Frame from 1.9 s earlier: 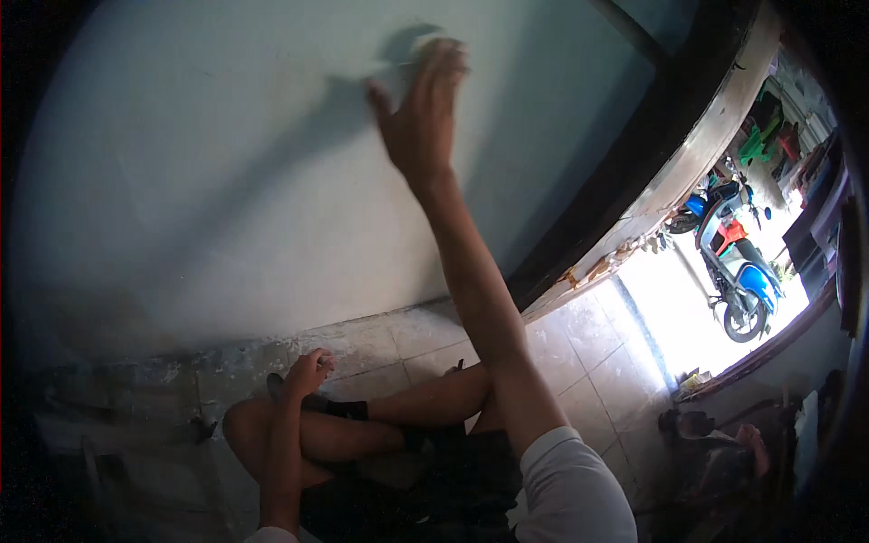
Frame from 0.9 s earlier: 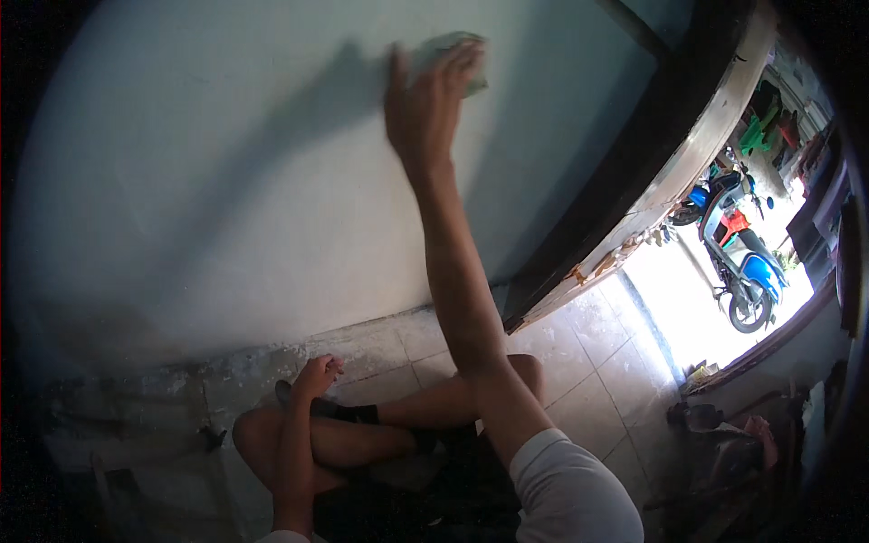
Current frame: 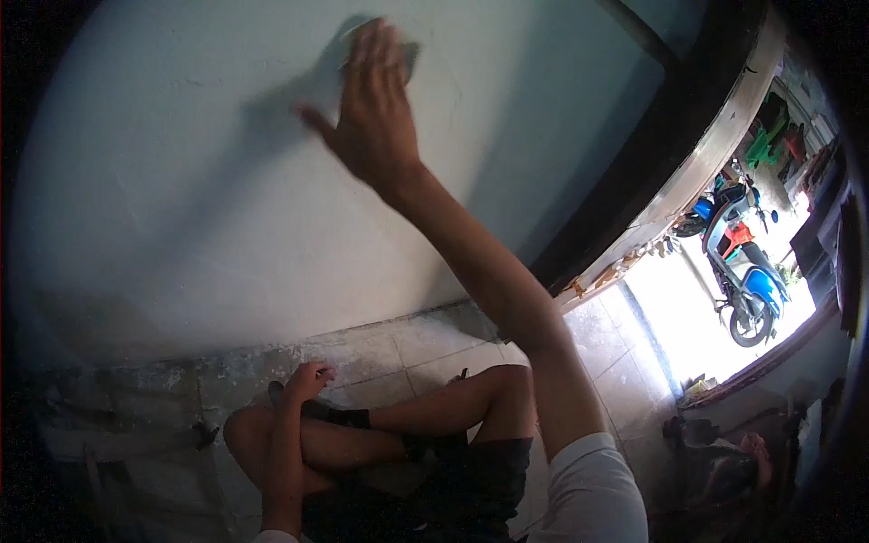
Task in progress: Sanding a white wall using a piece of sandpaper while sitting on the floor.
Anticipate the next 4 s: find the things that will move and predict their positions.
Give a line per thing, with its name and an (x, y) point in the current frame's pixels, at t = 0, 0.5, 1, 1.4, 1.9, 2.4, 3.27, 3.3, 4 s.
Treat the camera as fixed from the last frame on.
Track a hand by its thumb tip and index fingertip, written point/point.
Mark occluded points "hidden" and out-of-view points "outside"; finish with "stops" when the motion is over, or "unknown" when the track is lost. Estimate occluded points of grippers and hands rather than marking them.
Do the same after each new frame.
folded piece of sandpaper: (379, 54) (415, 82) (435, 119) (441, 151) (451, 164) (460, 176) (503, 177) (497, 172) (519, 179)
right hand: (312, 95)/(384, 24) (361, 115)/(429, 61) (379, 138)/(453, 104) (383, 171)/(447, 137) unknown

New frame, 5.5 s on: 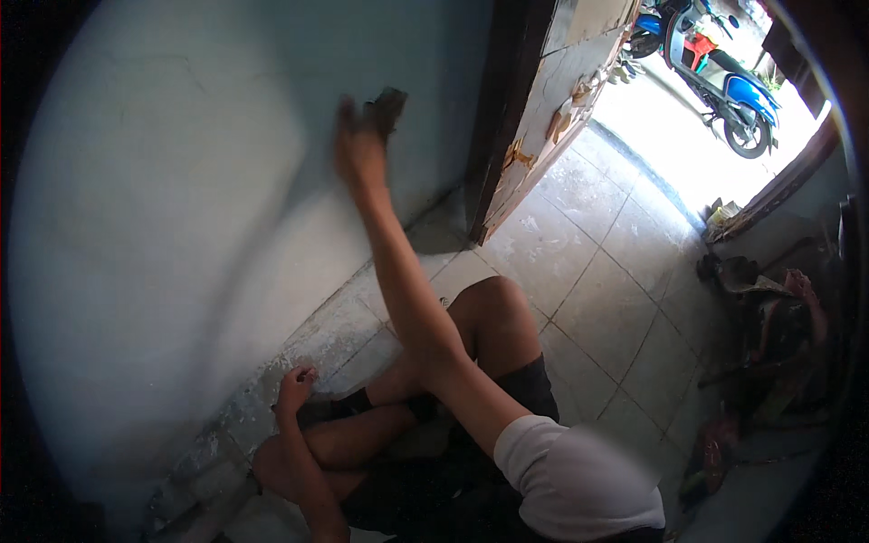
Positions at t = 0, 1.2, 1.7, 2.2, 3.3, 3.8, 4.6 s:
folded piece of sandpaper: (384, 110) (364, 181) (383, 192) (404, 200) (394, 114) (418, 142) (415, 165)
right hand: (331, 101)/(381, 86) (339, 206)/(350, 188) (368, 202)/(373, 194) (371, 193)/(377, 186) (366, 126)/(388, 106) (390, 147)/(409, 133) (377, 161)/(395, 140)

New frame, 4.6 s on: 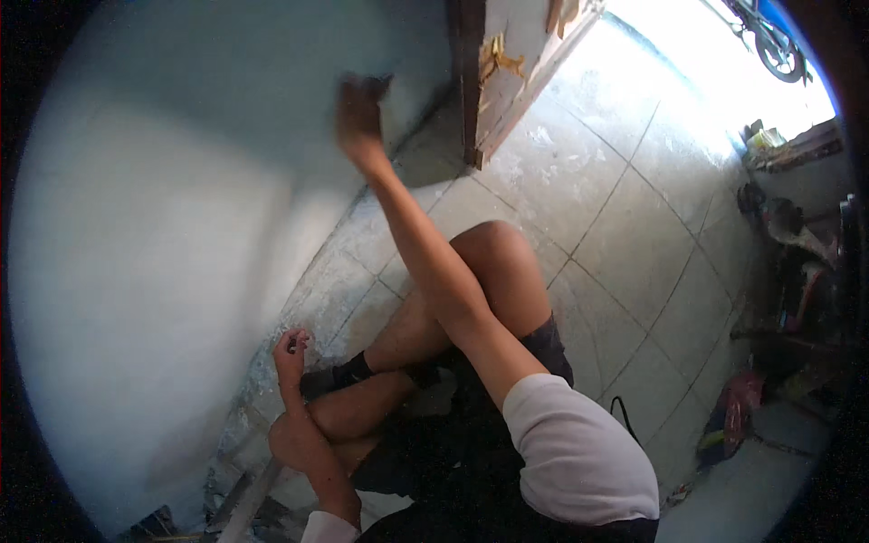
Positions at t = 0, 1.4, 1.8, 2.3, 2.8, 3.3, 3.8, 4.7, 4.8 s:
folded piece of sandpaper: (375, 90) (372, 76) (328, 89) (397, 68) (334, 77) (318, 39) (338, 31) (307, 84) (357, 49)
right hand: (325, 97)/(343, 66) (318, 96)/(338, 67) (274, 115)/(322, 76) (325, 63)/(374, 49) (275, 96)/(328, 61) (266, 64)/(316, 20) (281, 56)/(323, 15) (265, 105)/(311, 59) (267, 110)/(320, 66)

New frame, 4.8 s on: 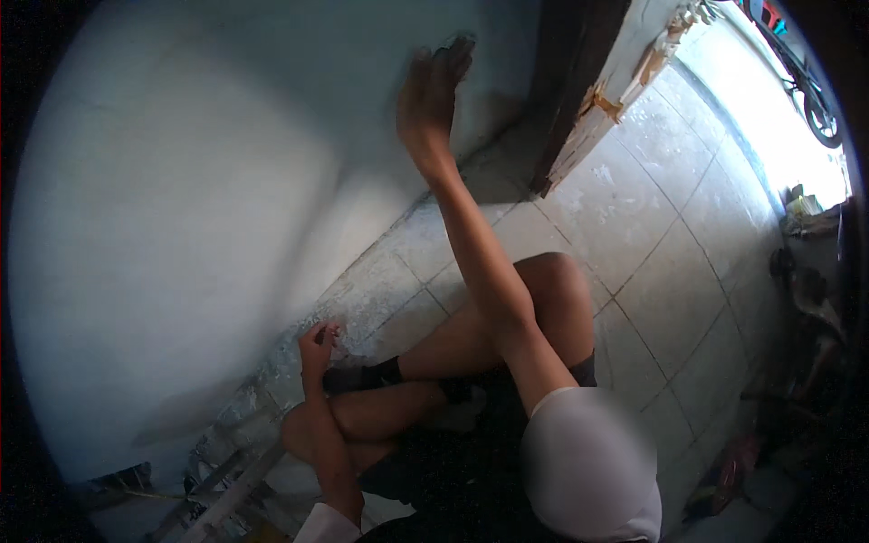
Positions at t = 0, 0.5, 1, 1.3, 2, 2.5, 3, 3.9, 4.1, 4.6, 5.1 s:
folded piece of sandpaper: (455, 56) (412, 94) (436, 63) (438, 73) (462, 81) (413, 91) (439, 102) (422, 82) (416, 96) (401, 90) (337, 188)
right hand: (352, 97)/(413, 64) (379, 88)/(426, 65) (370, 88)/(418, 54) (391, 84)/(411, 64) (356, 113)/(401, 88) (395, 88)/(429, 56) (413, 89)/(433, 67) (388, 66)/(448, 58) (364, 81)/(415, 61) (297, 162)/(334, 120) (283, 212)/(324, 156)

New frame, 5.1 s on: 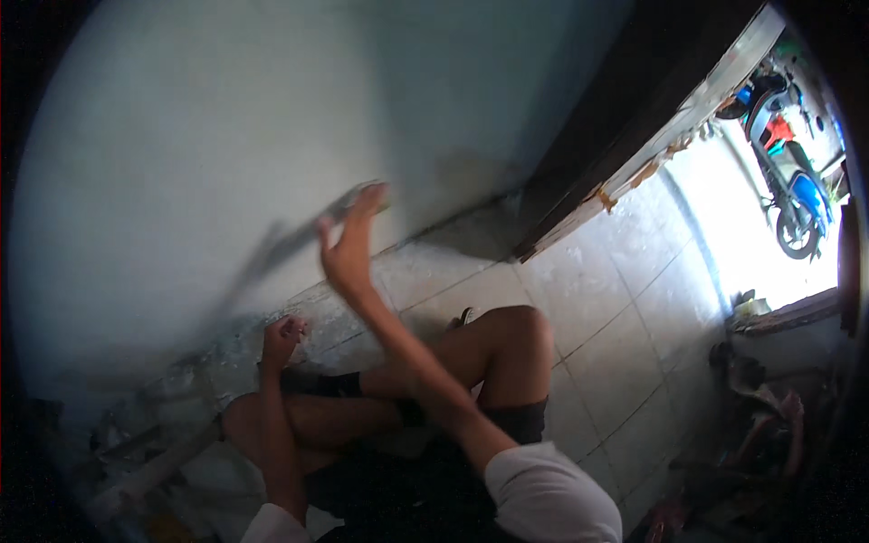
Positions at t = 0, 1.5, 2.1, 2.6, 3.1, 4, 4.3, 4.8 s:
folded piece of sandpaper: (368, 200) (354, 205) (360, 210) (366, 178) (373, 209) (296, 187) (293, 165) (279, 165)
left hand: (300, 320)/(304, 324) (312, 317)/(313, 324) (310, 321)/(311, 325) (307, 321)/(309, 326) (309, 319)/(310, 323) (324, 316)/(324, 320) (327, 312)/(329, 314) (325, 310)/(326, 307)
right hand: (312, 202)/(365, 167) (336, 187)/(378, 179) (312, 195)/(361, 185) (316, 194)/(366, 176) (330, 185)/(366, 181) (252, 190)/(314, 163) (228, 179)/(296, 142) (220, 176)/(282, 135)

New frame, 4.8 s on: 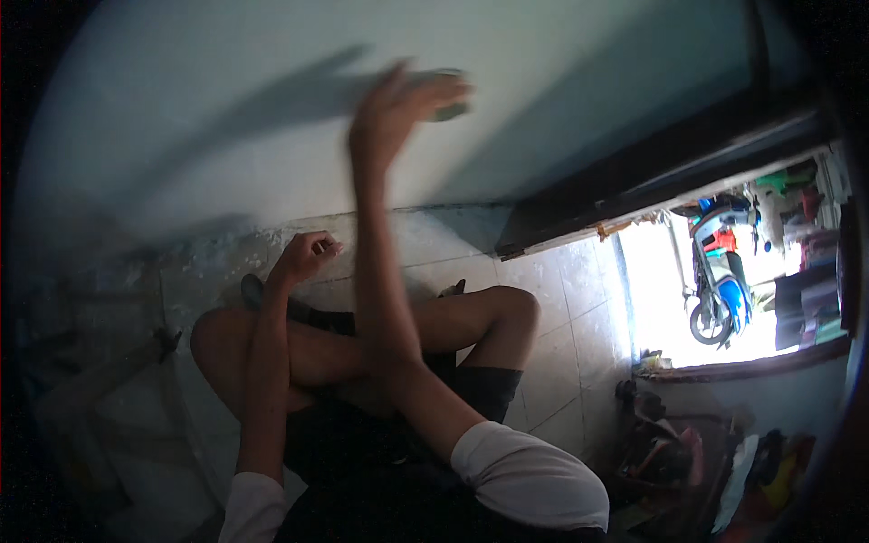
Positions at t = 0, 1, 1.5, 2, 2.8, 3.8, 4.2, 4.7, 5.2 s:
folded piece of sandpaper: (443, 94) (461, 118) (405, 107) (432, 105) (410, 142) (395, 191) (381, 187) (395, 175) (308, 146)
left hand: (336, 241)/(332, 241) (340, 246)/(334, 233) (336, 245)/(333, 243) (336, 242)/(334, 248) (334, 250)/(330, 253) (323, 255)/(319, 256) (324, 255)/(322, 255) (329, 254)/(325, 254) (319, 258)/(318, 263)
right hand: (386, 64)/(450, 73) (394, 83)/(460, 96) (361, 94)/(431, 95) (380, 82)/(445, 89) (359, 124)/(403, 124) (420, 188)/(392, 182) (402, 184)/(376, 183) (417, 174)/(385, 171) (267, 134)/(320, 137)

